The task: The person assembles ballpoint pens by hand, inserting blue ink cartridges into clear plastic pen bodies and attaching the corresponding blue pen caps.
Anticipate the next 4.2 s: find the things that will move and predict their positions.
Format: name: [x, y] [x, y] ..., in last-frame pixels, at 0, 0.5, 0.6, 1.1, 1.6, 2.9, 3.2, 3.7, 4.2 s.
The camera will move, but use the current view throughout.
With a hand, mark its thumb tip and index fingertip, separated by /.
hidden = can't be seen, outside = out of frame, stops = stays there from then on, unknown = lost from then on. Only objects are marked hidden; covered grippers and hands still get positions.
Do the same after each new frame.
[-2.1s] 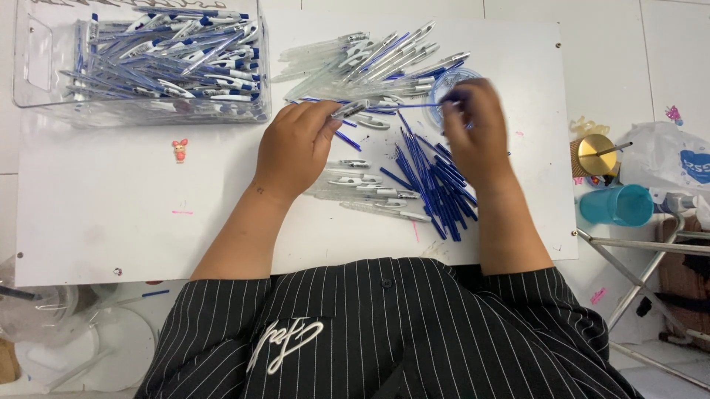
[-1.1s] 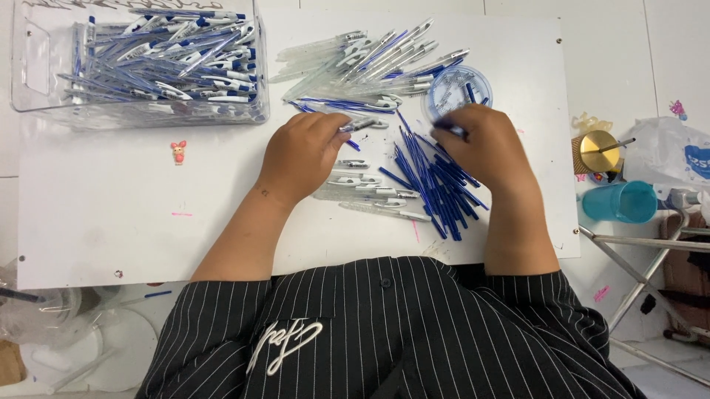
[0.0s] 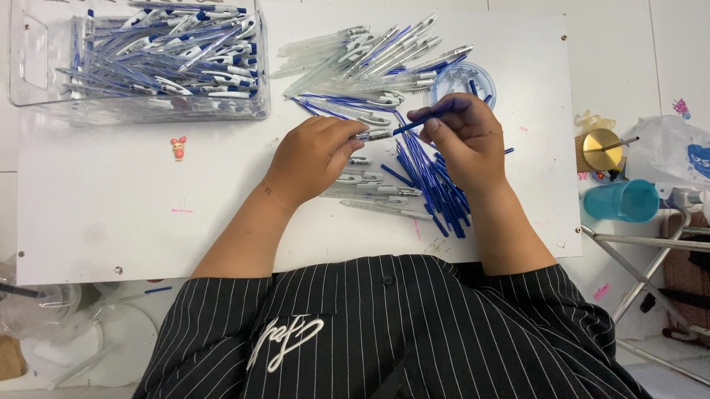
clear pen body with white clip: hidden hidden hidden hidden hidden [350, 162] [351, 162] [357, 142] [360, 139]
blue pen cap piece: [412, 125] [399, 132] [399, 135] hidden hidden hidden hidden hidden hidden
left hand: [360, 135]/[364, 127] [365, 142]/[364, 130] [365, 144]/[365, 133] [368, 150]/[369, 137] [367, 152]/[370, 139] [346, 164]/[346, 160] [348, 164]/[352, 156] [356, 142]/[362, 133] [356, 140]/[363, 130]
right hand: [427, 121]/[432, 110] [407, 128]/[399, 125] [409, 125]/[401, 128] [410, 123]/[403, 151] [409, 121]/[400, 160] [455, 95]/[460, 90] [447, 100]/[454, 91] [424, 117]/[431, 107] [399, 132]/[404, 119]

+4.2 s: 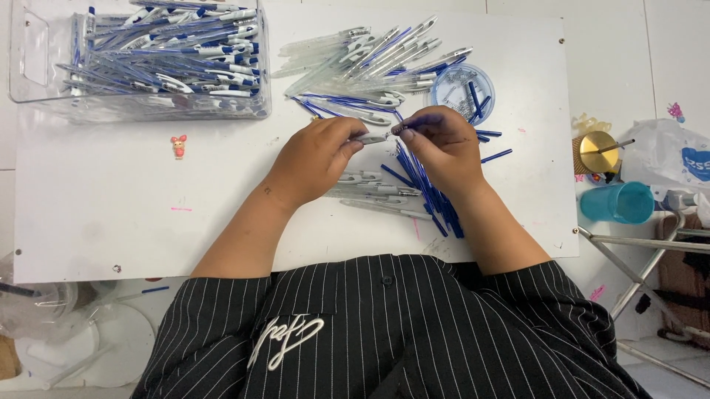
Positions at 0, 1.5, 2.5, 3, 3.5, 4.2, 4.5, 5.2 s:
clear pen body with white clip: [359, 139] [342, 120] [331, 108] [335, 115] [342, 121] [338, 117] [347, 124] [362, 139]
thin blue ink cartridge: hidden [363, 134] [408, 105] [407, 109] [404, 115] hidden hidden hidden
blue pen cap piece: hidden hidden hidden [395, 177] [395, 177] [393, 176] [392, 152] [404, 135]
left hand: [356, 139]/[363, 130] [343, 124]/[344, 112] [325, 111]/[329, 101] [327, 115]/[335, 105] [334, 125]/[341, 117] [338, 120]/[339, 111] [346, 127]/[352, 117] [356, 139]/[367, 128]
right hand: [399, 132]/[404, 119] [377, 143]/[379, 132] [447, 106]/[444, 100] [448, 105]/[446, 102] [438, 110]/[437, 106] [403, 184]/[397, 165] [395, 163]/[392, 147] [407, 133]/[402, 128]

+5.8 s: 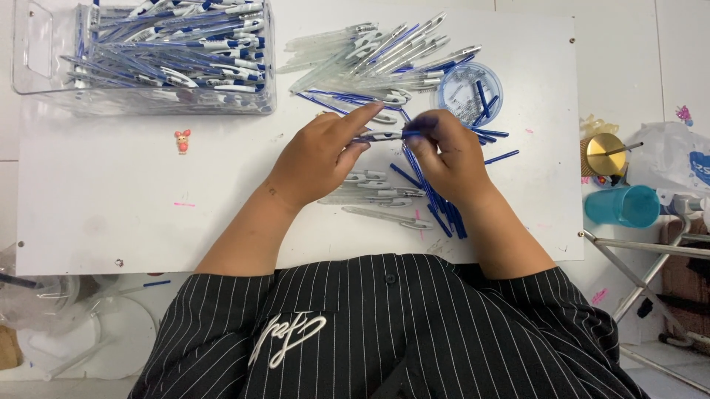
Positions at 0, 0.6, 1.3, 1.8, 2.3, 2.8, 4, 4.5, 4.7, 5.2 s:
clear pen body with white clip: hidden hidden [340, 174] [349, 172] [363, 137] [371, 137] [366, 123] [373, 136] [374, 136] [371, 131]
thin blue ink cartridge: hidden hidden hidden hidden hidden hidden hidden [465, 105] [461, 107] [416, 122]
left hand: [361, 147]/[377, 107] [357, 140]/[372, 106] [338, 139]/[341, 122] [350, 179]/[348, 172] [352, 137]/[361, 130] [358, 133]/[370, 129] [354, 127]/[369, 119] [366, 137]/[382, 133] [366, 138]/[381, 134] [366, 132]/[378, 127]
right hand: [412, 132]/[410, 124] [403, 135]/[404, 130] [472, 89]/[471, 87] [458, 95]/[463, 82] [446, 103]/[455, 93] [416, 125]/[418, 116] [437, 128]/[432, 111] [453, 116]/[438, 113] [447, 118]/[431, 117] [405, 144]/[397, 125]

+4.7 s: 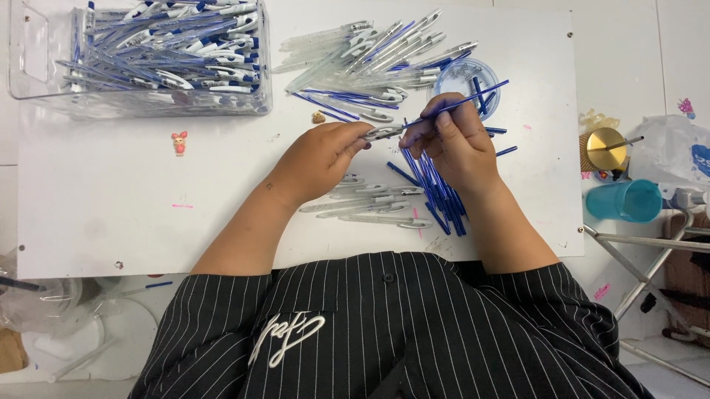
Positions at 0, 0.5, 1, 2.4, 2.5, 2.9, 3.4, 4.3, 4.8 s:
clear pen body with white clip: [369, 134] [367, 129] [359, 118] [367, 134] [368, 137] [368, 137] [369, 139] [368, 139] [353, 110]
thin blue ink cartridge: [457, 103] [413, 119] hidden hidden hidden hidden hidden hidden hidden
blue pen cap piece: [402, 173] [402, 173] [392, 162] [418, 125] [410, 130] [409, 130] [408, 135] [398, 118] [392, 107]
left hand: [362, 136]/[378, 132] [362, 130]/[375, 125] [349, 122]/[359, 118] [355, 134]/[369, 127] [355, 136]/[369, 130] [352, 139]/[367, 133] [360, 141]/[370, 133] [362, 140]/[369, 134] [337, 116]/[351, 106]
right hand: [443, 115]/[428, 114] [401, 141]/[393, 123] [400, 167]/[399, 154] [424, 120]/[416, 118] [414, 127]/[410, 124] [418, 125]/[411, 123] [412, 132]/[408, 126] [415, 123]/[409, 140] [437, 111]/[412, 113]

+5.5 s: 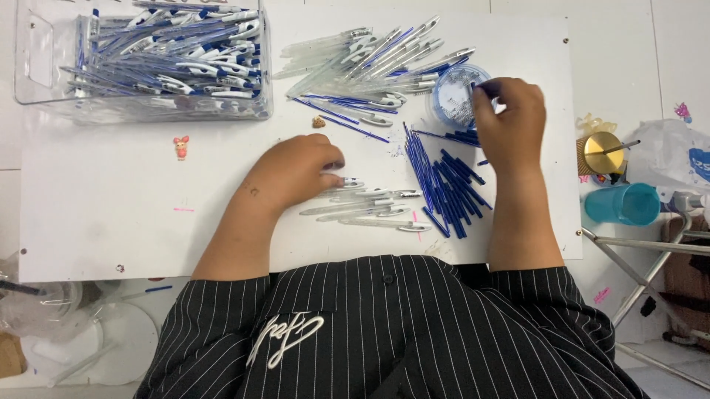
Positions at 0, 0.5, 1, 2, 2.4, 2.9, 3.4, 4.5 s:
clear pen body with white clip: [337, 182] [359, 160] [365, 142] [349, 122] [345, 120] [343, 118] [359, 140] [361, 136]
thin blue ink cartridge: hidden hidden hidden [374, 134] [421, 106] [418, 111] [405, 132] hidden
left hand: [340, 183]/[338, 172] [357, 161]/[351, 157] [367, 143]/[374, 140] [352, 127]/[352, 119] [342, 124]/[345, 115] [338, 123]/[342, 115] [352, 142]/[359, 132] [366, 142]/[365, 135]
right hand: [478, 91]/[475, 96] [457, 99]/[463, 101] [431, 117]/[429, 111] [394, 140]/[392, 131] [459, 102]/[458, 102] [457, 104]/[455, 104] [423, 123]/[420, 117] [423, 138]/[422, 116]

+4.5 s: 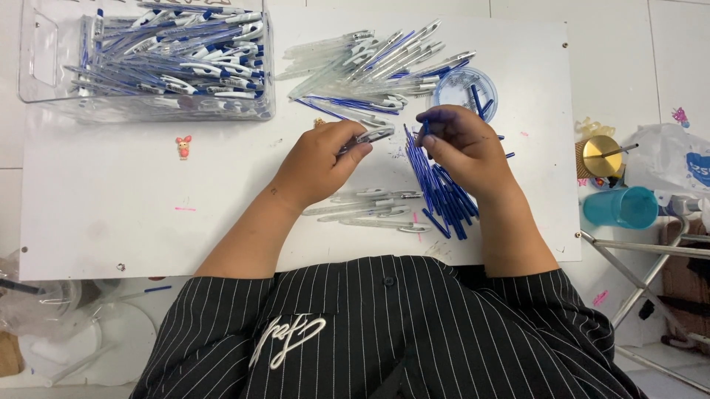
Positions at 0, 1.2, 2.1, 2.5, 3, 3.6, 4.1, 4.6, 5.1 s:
clear pen body with white clip: [363, 137] [371, 152] [364, 142] [369, 145] [364, 129] hidden hidden hidden hidden
clear pen body with white clip: hidden hidden hidden hidden hidden [336, 194] [348, 183] [358, 146] [366, 133]
clear pen body with white clip: hidden hidden hidden hidden hidden [374, 195] [382, 185] [376, 179] [376, 179]
blue pen cap piece: [427, 127] [404, 149] [409, 130] [405, 136] hidden hidden hidden hidden hidden
left hand: [368, 143]/[367, 137] [372, 155]/[376, 146] [368, 145]/[370, 133] [370, 148]/[371, 138] [359, 139]/[365, 125] [210, 67]/[221, 33] [347, 185]/[343, 187] [347, 150]/[345, 149] [361, 142]/[362, 135]
right hand: [424, 140]/[424, 119] [411, 144]/[399, 106] [423, 123]/[419, 118] [413, 129]/[407, 137] [426, 120]/[406, 123] [473, 95]/[468, 80] [472, 97]/[473, 88] [461, 99]/[461, 95] [469, 97]/[463, 83]

